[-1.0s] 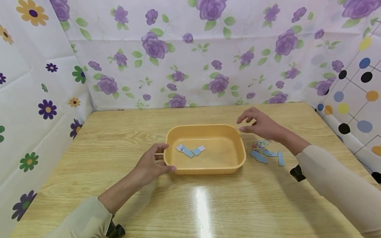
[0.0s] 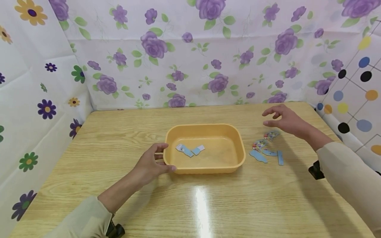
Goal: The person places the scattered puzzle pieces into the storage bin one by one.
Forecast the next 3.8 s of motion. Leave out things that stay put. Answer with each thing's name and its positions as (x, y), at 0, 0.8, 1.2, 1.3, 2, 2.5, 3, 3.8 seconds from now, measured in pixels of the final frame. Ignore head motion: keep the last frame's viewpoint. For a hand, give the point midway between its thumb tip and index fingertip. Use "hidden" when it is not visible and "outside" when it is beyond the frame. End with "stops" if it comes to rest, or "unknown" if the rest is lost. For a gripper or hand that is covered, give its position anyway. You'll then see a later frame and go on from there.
right hand: (259, 119) (266, 128) (267, 131) (267, 132) (268, 134) (269, 134) (269, 135) (271, 132)

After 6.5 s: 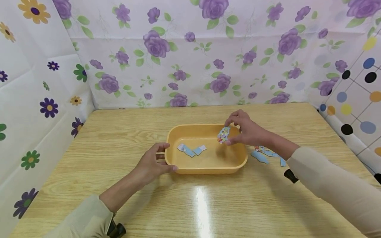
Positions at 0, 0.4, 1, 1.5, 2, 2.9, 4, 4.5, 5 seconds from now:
colorful patterned puzzle piece: (224, 135) (215, 140) (216, 150) stops
right hand: (222, 134) (213, 139) (211, 141) (212, 138) (216, 134) (239, 129) (267, 141) (272, 149) (275, 156)

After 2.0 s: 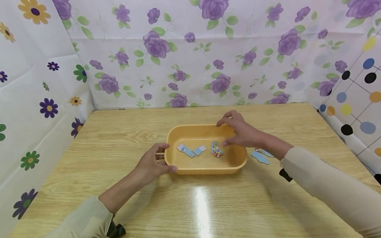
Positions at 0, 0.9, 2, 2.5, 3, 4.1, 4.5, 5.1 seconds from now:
blue rectangular puzzle piece: (282, 160) (282, 160) (282, 160) (282, 160) (282, 160) (283, 159) (283, 157) (283, 149)
right hand: (216, 135) (239, 130) (267, 141) (272, 149) (275, 157) (276, 159) (276, 157) (276, 148)

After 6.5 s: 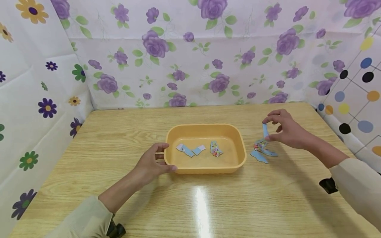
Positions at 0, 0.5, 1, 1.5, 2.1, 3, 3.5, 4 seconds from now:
blue rectangular puzzle piece: (266, 131) (250, 129) (234, 131) (228, 138) (225, 148) stops
right hand: (260, 130) (245, 129) (229, 131) (223, 137) (222, 136) (236, 129) (252, 131) (266, 137)

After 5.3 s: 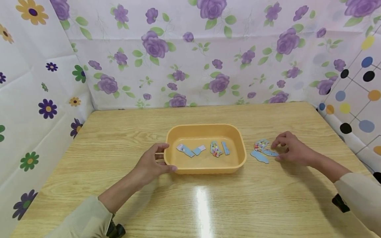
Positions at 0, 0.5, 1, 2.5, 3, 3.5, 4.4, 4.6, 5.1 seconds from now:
small curved blue puzzle piece: (270, 153) (269, 153) (270, 153) (267, 135) (249, 129) (227, 133) (199, 151) (194, 157) (195, 163)
right hand: (269, 153) (270, 153) (271, 154) (269, 135) (251, 129) (229, 132) (201, 150) (196, 154) (197, 154)

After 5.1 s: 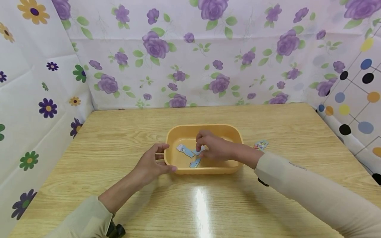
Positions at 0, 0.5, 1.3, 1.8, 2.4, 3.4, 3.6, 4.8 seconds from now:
colorful patterned puzzle piece: (261, 145) (261, 145) (261, 145) (261, 145) (261, 146) (260, 146) (260, 146) (251, 129)
right hand: (197, 154) (210, 143) (242, 128) (253, 134) (256, 144) (256, 145) (256, 144) (247, 129)

